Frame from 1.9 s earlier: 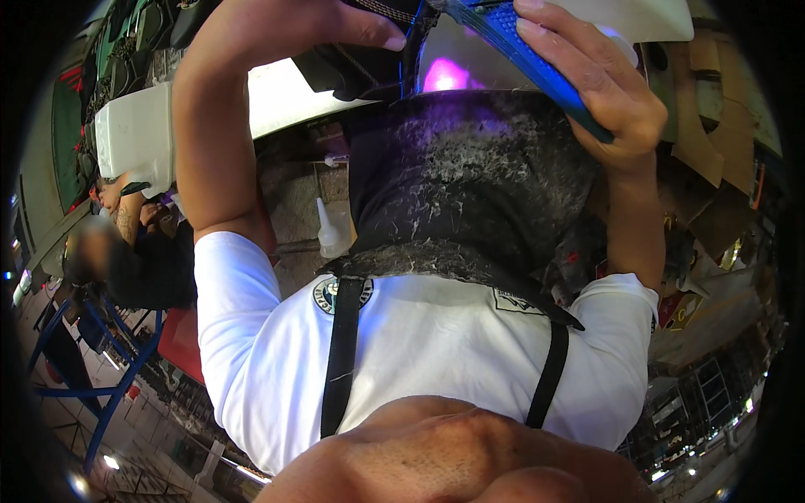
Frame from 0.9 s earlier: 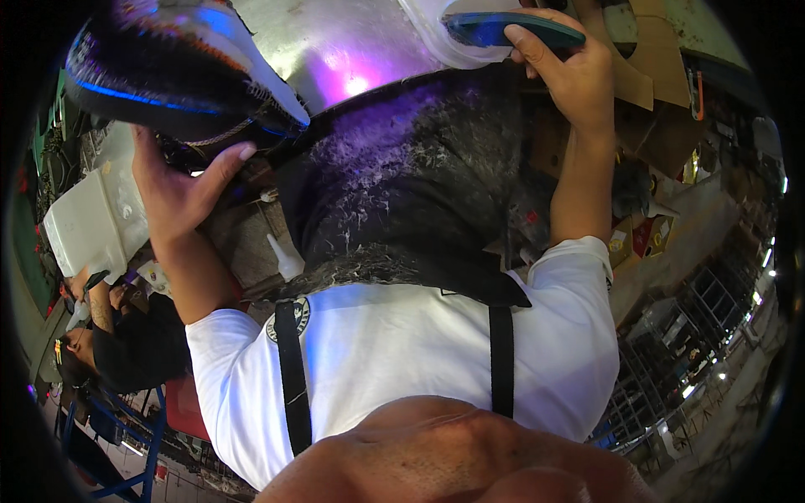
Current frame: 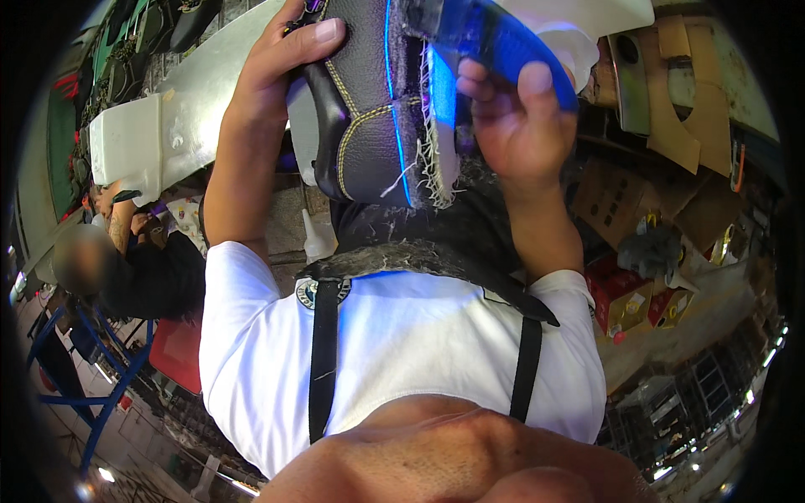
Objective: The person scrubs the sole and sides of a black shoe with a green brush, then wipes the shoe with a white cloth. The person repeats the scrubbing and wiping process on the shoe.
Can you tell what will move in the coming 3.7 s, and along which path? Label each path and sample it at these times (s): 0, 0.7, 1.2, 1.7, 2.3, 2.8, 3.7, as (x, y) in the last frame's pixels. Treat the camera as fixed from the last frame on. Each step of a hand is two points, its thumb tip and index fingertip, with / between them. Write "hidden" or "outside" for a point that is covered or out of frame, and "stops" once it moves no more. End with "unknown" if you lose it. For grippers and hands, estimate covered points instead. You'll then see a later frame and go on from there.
green brush: (497, 40) (513, 102) (533, 147) (550, 91) (567, 68) (526, 150) (614, 146)
black shoe with yellow stitching: (377, 88) (356, 92) (371, 83) (380, 84) (378, 95) (375, 103) (377, 89)
left hand: (331, 22)/outside (316, 34)/outside (328, 38)/outside (353, 66)/outside (344, 91)/outside (365, 67)/outside outside
right hand: (545, 77)/(502, 34) (527, 129)/(517, 80) (537, 167)/(533, 130) (547, 103)/(547, 65) (562, 78)/(563, 33) (532, 172)/(514, 120) (610, 178)/(583, 112)

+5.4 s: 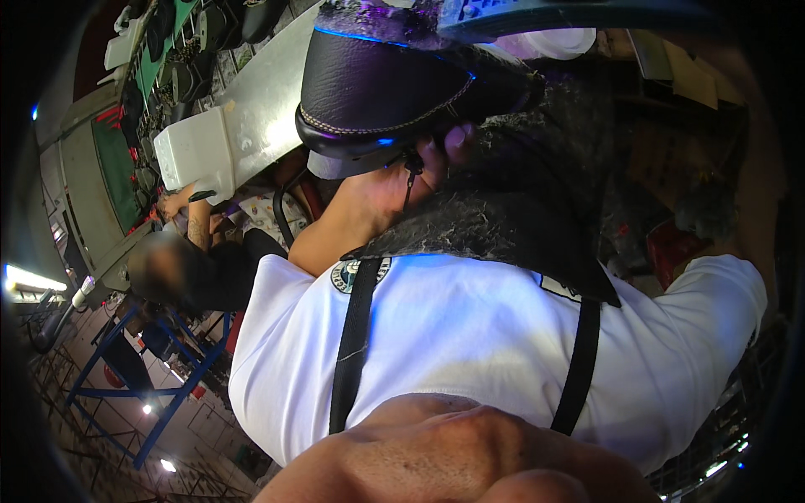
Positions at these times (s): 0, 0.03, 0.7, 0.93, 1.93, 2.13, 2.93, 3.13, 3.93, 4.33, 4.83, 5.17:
green brush: (572, 13) (576, 14) (591, 44) (589, 1) outside outside hidden hidden hidden hidden (588, 18) (564, 16)
black shoe with yellow stitching: (409, 88) (412, 87) (410, 95) (404, 96) (343, 69) (355, 72) (249, 132) (284, 50) hidden hidden hidden hidden
left hand: (410, 87)/(461, 91) (415, 87)/(465, 92) (429, 92)/(470, 103) (418, 80)/(455, 91) (373, 71)/(380, 86) (387, 92)/(379, 107) (284, 50)/(315, 44) (260, 38)/(260, 26) outside outside (366, 71)/(359, 47) (420, 105)/(426, 81)
right hand: (497, 8)/outside (509, 10)/outside (611, 57)/(579, 40) (597, 20)/(597, 3) unknown

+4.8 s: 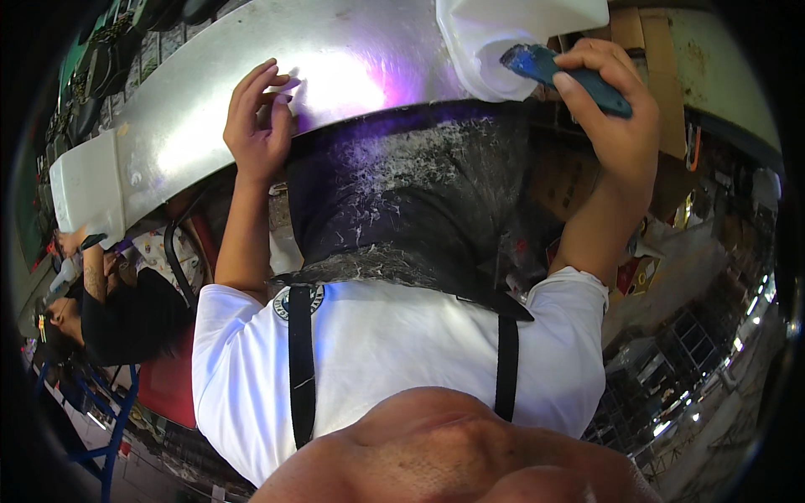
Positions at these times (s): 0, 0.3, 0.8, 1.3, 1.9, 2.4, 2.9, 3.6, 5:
green brush: (566, 78) (539, 71) (539, 71) (539, 71) (539, 71) (539, 71) (539, 71) (539, 71) (555, 73)
left hand: (278, 96)/(275, 67) (335, 141)/(349, 115) (392, 161)/(397, 130) (371, 158)/(381, 137) (457, 166)/(472, 147) (440, 169)/(454, 158) (416, 149)/(419, 142) (297, 66)/(307, 38) (174, 39)/(144, 17)
right hand: (563, 78)/(569, 57) (591, 84)/(609, 63) (511, 209)/(504, 197) (565, 196)/(556, 183) (511, 155)/(513, 136) (469, 172)/(490, 153) (476, 177)/(493, 155) (615, 114)/(619, 98) (551, 67)/(561, 57)

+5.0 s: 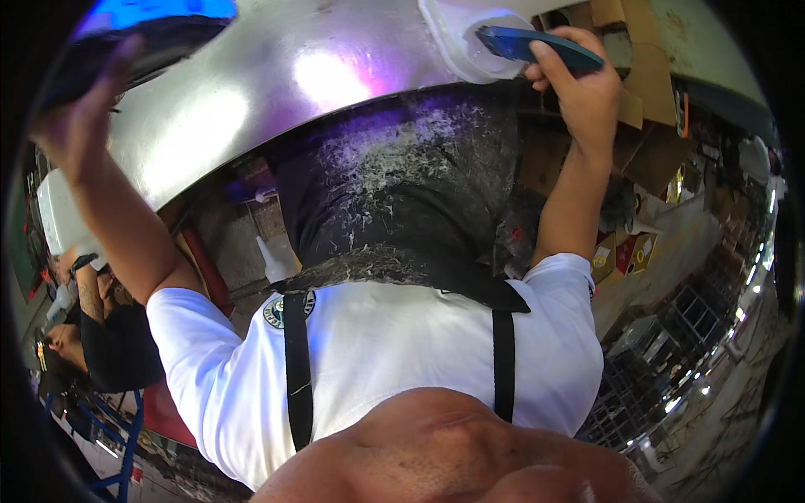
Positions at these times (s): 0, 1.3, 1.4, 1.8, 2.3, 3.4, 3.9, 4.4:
green brush: (538, 48) (363, 84) (356, 71) (372, 178) (379, 139) (370, 64) (371, 31) (380, 94)
black shoe with yellow stitching: (138, 40) (274, 165) (279, 166) (281, 170) (280, 164) (277, 141) (272, 139) (275, 159)
left hand: (146, 49)/(116, 29) (277, 161)/(237, 191) (282, 161)/(240, 194) (285, 172)/(247, 184) (290, 164)/(248, 189) (291, 176)/(256, 202) (297, 169)/(249, 207) (290, 179)/(258, 205)
right hand: (533, 44)/(542, 34) (409, 91)/(375, 84) (389, 84)/(356, 75) (380, 201)/(363, 164) (371, 162)/(362, 129) (362, 70)/(350, 48) (358, 35)/(360, 24) (374, 101)/(355, 79)

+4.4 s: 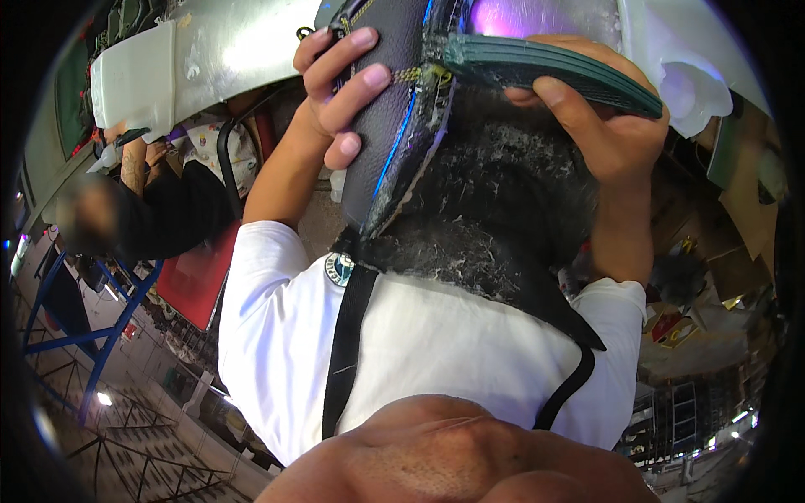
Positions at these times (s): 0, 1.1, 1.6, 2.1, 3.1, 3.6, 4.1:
green brush: (547, 68) (578, 183) (568, 259) (660, 307) hidden hidden hidden
black shoe with yellow stitching: (396, 88) (427, 118) (438, 109) (491, 65) outside outside outside
left hand: (404, 114)/(359, 141) (409, 92)/(403, 96) (412, 67)/(410, 64) (460, 33)/outside unknown
right hand: (549, 77)/(534, 39) (574, 206)/(577, 152) (564, 276)/(581, 234) (637, 324)/(686, 275) unknown

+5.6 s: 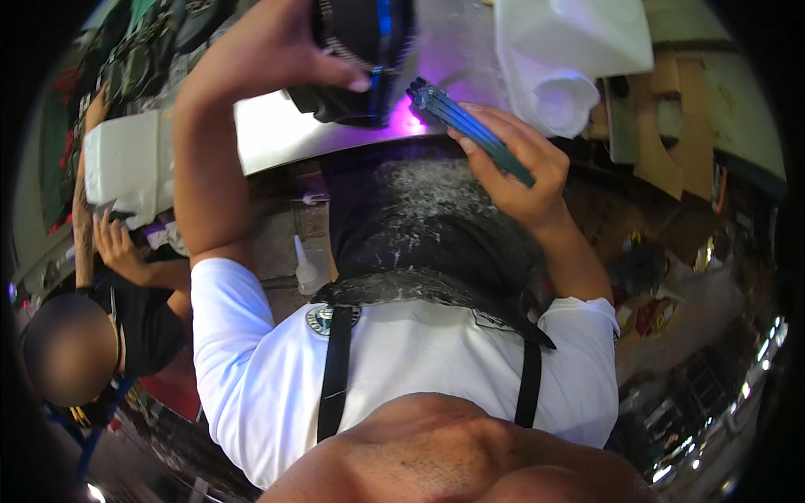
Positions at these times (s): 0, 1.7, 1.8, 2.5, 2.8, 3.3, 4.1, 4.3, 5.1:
green brush: (470, 130) (503, 201) (505, 214) (519, 211) (522, 158) (561, 104) (552, 151) (529, 174) (527, 216)
black shoe with yellow stitching: (358, 50) (391, 130) (386, 132) (377, 143) (381, 145) (393, 129) (395, 147) (388, 151) (367, 164)
left hand: (346, 79)/outside (373, 82)/(370, 18) (367, 84)/(367, 20) (359, 102)/(364, 16) (369, 109)/(364, 16) (372, 143)/(365, 34) (373, 187)/(369, 44) (376, 139)/(365, 29) (352, 78)/(352, 9)
right hand: (475, 139)/(483, 109) (513, 227)/(512, 185) (518, 238)/(514, 197) (521, 227)/(523, 203) (529, 175)/(527, 139) (563, 121)/(558, 83) (547, 165)/(547, 122) (533, 189)/(528, 149) (531, 242)/(517, 189)

